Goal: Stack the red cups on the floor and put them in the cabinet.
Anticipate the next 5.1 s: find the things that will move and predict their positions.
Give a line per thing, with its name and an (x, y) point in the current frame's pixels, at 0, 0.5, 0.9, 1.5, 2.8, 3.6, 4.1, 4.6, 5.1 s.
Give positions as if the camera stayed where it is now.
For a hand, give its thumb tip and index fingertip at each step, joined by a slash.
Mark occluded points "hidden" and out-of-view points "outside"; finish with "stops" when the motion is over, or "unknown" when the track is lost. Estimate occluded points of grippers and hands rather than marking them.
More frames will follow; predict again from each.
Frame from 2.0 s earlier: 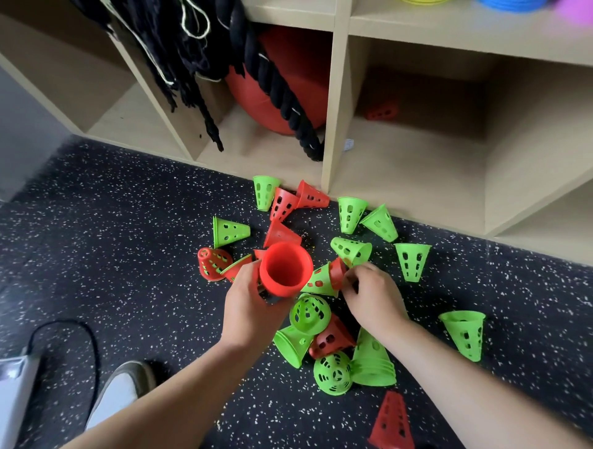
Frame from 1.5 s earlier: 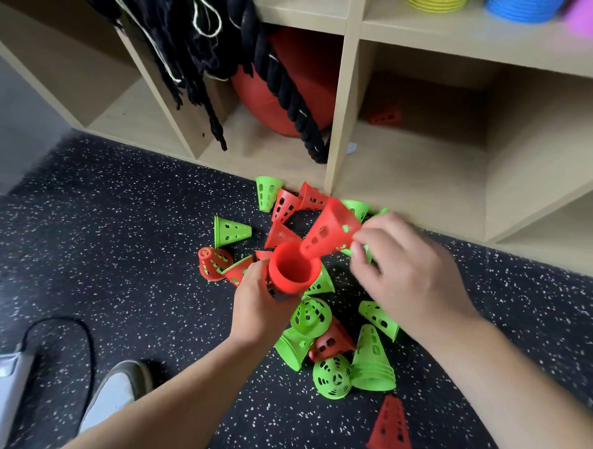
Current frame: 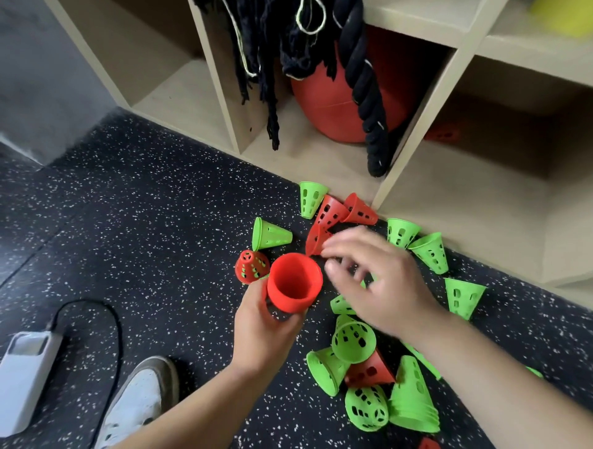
stack of red cups: (295, 282) (287, 280) (314, 257) (305, 235) (312, 253) (323, 277) (351, 276) (349, 277) (355, 277)
red perforated cup: (317, 241) (330, 232) (325, 239) hidden hidden hidden hidden hidden hidden
red perforated cup: (331, 212) (331, 212) (331, 212) (331, 212) (374, 212) hidden hidden hidden hidden
red perforated cup: (251, 267) (251, 267) (251, 267) (251, 267) (251, 267) (251, 267) (254, 266) (252, 232) (313, 220)
left hand: (306, 308)/(286, 281) (298, 303)/(279, 279) (332, 274)/(312, 254) (313, 257)/(295, 239) (319, 276)/(299, 253) (323, 315)/(299, 279) (265, 271)/(245, 245) (231, 226)/(226, 233) (319, 248)/(312, 212)
right hand: (328, 261)/(321, 250) (340, 244)/(334, 244) (346, 245)/(342, 242) (333, 223)/(338, 209) (375, 232)/(383, 229) (311, 321)/(327, 277) (335, 315)/(352, 281) (336, 316)/(352, 283) (340, 315)/(360, 277)

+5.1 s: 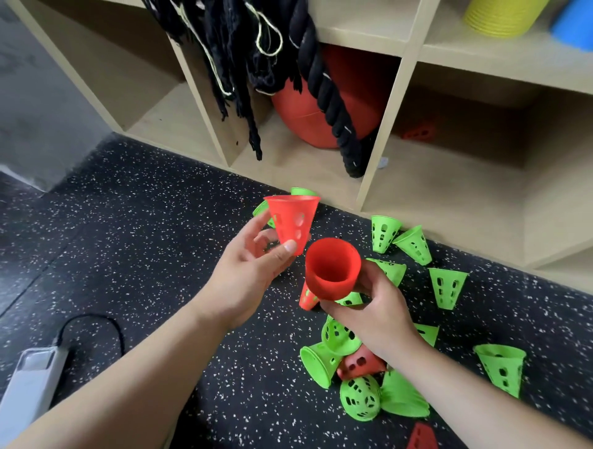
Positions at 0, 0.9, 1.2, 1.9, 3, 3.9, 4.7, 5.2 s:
stack of red cups: (332, 268) (292, 259) (261, 273) (300, 284) (280, 317) (278, 307) (352, 332) (357, 377)
red perforated cup: (309, 296) (309, 296) (310, 285) (305, 284) hidden hidden hidden hidden
red perforated cup: (423, 437) (423, 437) (423, 437) (423, 437) (423, 437) (423, 437) (423, 437) outside
green perforated cup: hidden hidden (319, 274) (324, 253) (361, 313) hidden hidden hidden
left hand: (295, 244)/(288, 212) (309, 290)/(285, 256) (279, 298)/(254, 271) (317, 304)/(290, 270) (296, 348)/(266, 318) (292, 334)/(264, 307) (364, 374)/(337, 329) (372, 421)/(345, 368)
right hand: (318, 304)/(338, 269) (333, 269)/(323, 249) (323, 277)/(316, 280) (330, 269)/(335, 262) (372, 326)/(372, 334) (353, 356)/(364, 340) (464, 415)/(463, 401) outside

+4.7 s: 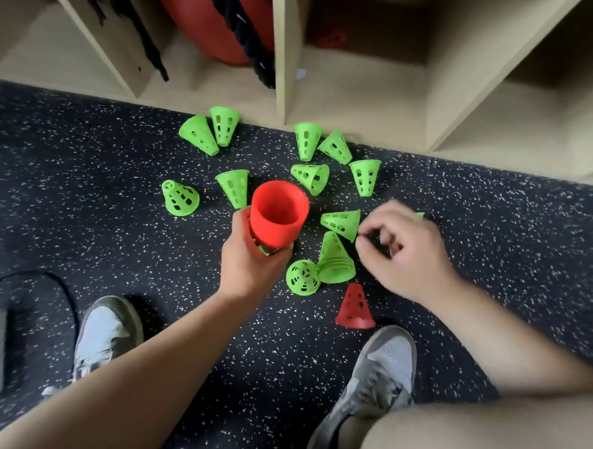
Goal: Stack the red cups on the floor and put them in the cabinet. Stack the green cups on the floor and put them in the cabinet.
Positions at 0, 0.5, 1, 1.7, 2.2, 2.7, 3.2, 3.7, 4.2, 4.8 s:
stack of red cups: (278, 214) (289, 250) (320, 272) (342, 187) outside outside outside outside outside hidden
red perforated cup: (355, 308) (358, 304) (344, 257) hidden hidden hidden hidden hidden hidden hidden
left hand: (292, 243)/(262, 212) (304, 278)/(276, 244) (338, 298)/(320, 263) (355, 227)/(331, 176) outside outside outside outside (317, 55)/outside (257, 256)/(258, 223)
right hand: (359, 237)/(360, 232) (381, 299)/(381, 301) (389, 252)/(388, 248) (401, 215)/(388, 185) outside outside outside outside (426, 34)/outside (365, 275)/(360, 255)

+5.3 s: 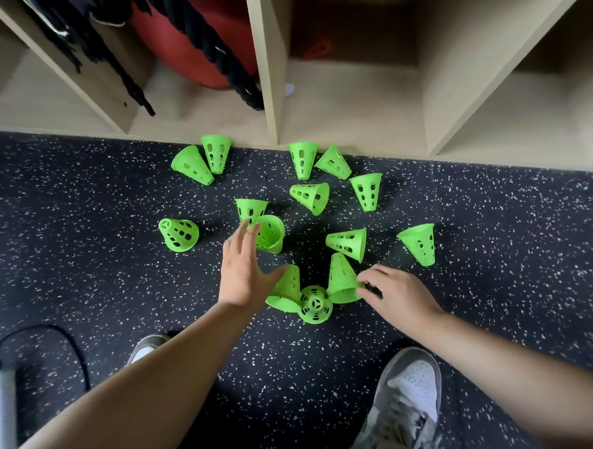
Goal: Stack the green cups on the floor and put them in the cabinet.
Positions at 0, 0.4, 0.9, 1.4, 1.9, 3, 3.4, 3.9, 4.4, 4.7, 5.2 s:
green perforated cup: (334, 163) (334, 163) (334, 163) (334, 163) (334, 163) (334, 163) (334, 163) (331, 162) (348, 146) hidden hidden
green perforated cup: (366, 191) (366, 191) (366, 191) (366, 191) (366, 191) (370, 211) (351, 155) hidden hidden hidden hidden
green perforated cup: (347, 243) (347, 243) (347, 243) (357, 196) hidden hidden hidden hidden hidden hidden hidden
stack of green cups: (344, 280) (362, 264) (318, 235) (313, 239) (334, 233) (320, 203) (319, 198) (299, 185) (302, 191) (299, 186) (265, 200)
left hand: (286, 264)/(255, 221) (283, 254)/(258, 220) (335, 260)/(290, 198) (327, 260)/(298, 219) (347, 257)/(317, 214) (333, 223)/(309, 189) (333, 215)/(306, 181) (315, 206)/(287, 173) (317, 209)/(292, 178) (318, 204)/(287, 175) (284, 218)/(252, 188)
right hand: (359, 292)/(360, 281) (381, 258)/(381, 255) (382, 209)/(378, 202) (378, 210)/(376, 205) (423, 236)/(418, 223) (377, 191)/(372, 192) (378, 146)/(374, 141) (334, 157)/(323, 140) (371, 138)/(364, 132) (340, 159)/(334, 151) (325, 175)/(318, 173)

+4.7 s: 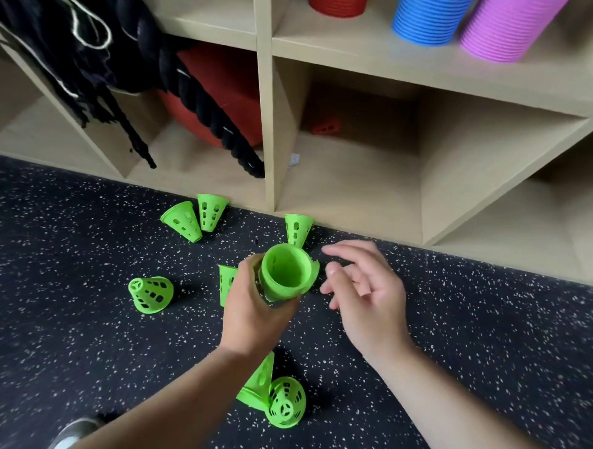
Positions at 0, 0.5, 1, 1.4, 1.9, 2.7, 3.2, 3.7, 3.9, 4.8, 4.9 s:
green perforated cup: (227, 283) (227, 283) (227, 283) (227, 283) (227, 283) (227, 283) (227, 283) (227, 283) (227, 283) (225, 285) (217, 265)
green perforated cup: (258, 384) (258, 384) (258, 384) (258, 384) (258, 384) (271, 285) hidden hidden hidden hidden hidden
green perforated cup: (285, 402) (285, 402) (285, 402) (285, 402) (285, 402) (285, 402) (285, 399) (308, 343) (292, 313) hidden hidden
stack of green cups: (285, 272) (247, 280) (261, 268) (240, 272) (251, 297) (197, 354) (210, 355) (211, 362) (227, 358) (177, 321) (177, 318)
left hand: (303, 294)/(274, 260) (265, 303)/(235, 266) (279, 290)/(249, 258) (258, 297)/(226, 261) (270, 323)/(235, 287) (222, 377)/(181, 342) (234, 382)/(193, 349) (234, 387)/(196, 358) (248, 387)/(210, 350) (199, 345)/(162, 315) (199, 342)/(162, 314)
right hand: (330, 261)/(325, 252) (316, 256)/(310, 252) (307, 223)/(301, 221) (307, 226)/(304, 223) (293, 305)/(291, 285) (289, 291)/(281, 297) (276, 440)/(281, 382) (295, 377)/(307, 322) (280, 358)/(290, 325) (234, 282)/(229, 275) (229, 265)/(225, 263)

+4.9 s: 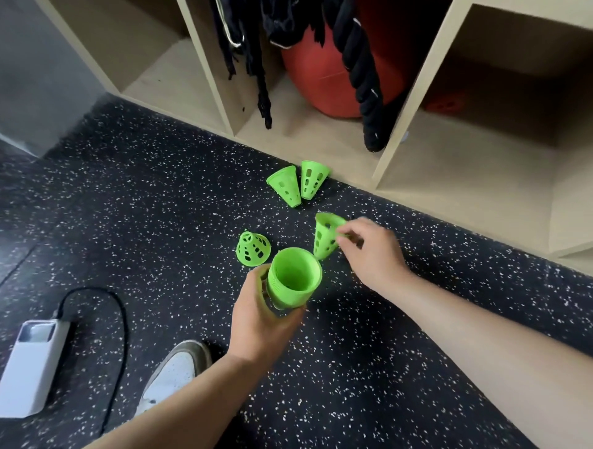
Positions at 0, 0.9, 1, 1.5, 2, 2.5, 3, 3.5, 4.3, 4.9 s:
green perforated cup: (313, 179) (313, 179) (313, 179) (313, 179) (313, 179) (313, 179) (313, 179) (313, 179) (322, 172) (410, 262)
green perforated cup: (285, 185) (285, 185) (285, 185) (285, 185) (285, 185) (285, 185) (290, 189) (361, 203) hidden hidden
green perforated cup: (253, 248) (253, 248) (253, 248) (260, 237) (318, 207) hidden hidden hidden hidden hidden
stack of green cups: (294, 277) (319, 244) (327, 242) (335, 262) (347, 260) (356, 260) (372, 254) (376, 250) (396, 255) (400, 265)
left hand: (308, 304)/(284, 270) (300, 287)/(276, 232) (270, 270)/(250, 225) (266, 242)/(243, 233) (316, 223)/(297, 191) (291, 192)/(272, 168) (289, 181)/(282, 184) (356, 227)/(348, 217) (334, 178)/(316, 174) (431, 306)/(395, 257)
right hand: (340, 237)/(335, 233) (304, 278)/(321, 234) (312, 276)/(330, 237) (320, 296)/(339, 253) (332, 295)/(348, 250) (341, 292)/(361, 250) (353, 287)/(375, 246) (361, 280)/(378, 241) (382, 289)/(401, 243) (382, 310)/(402, 262)

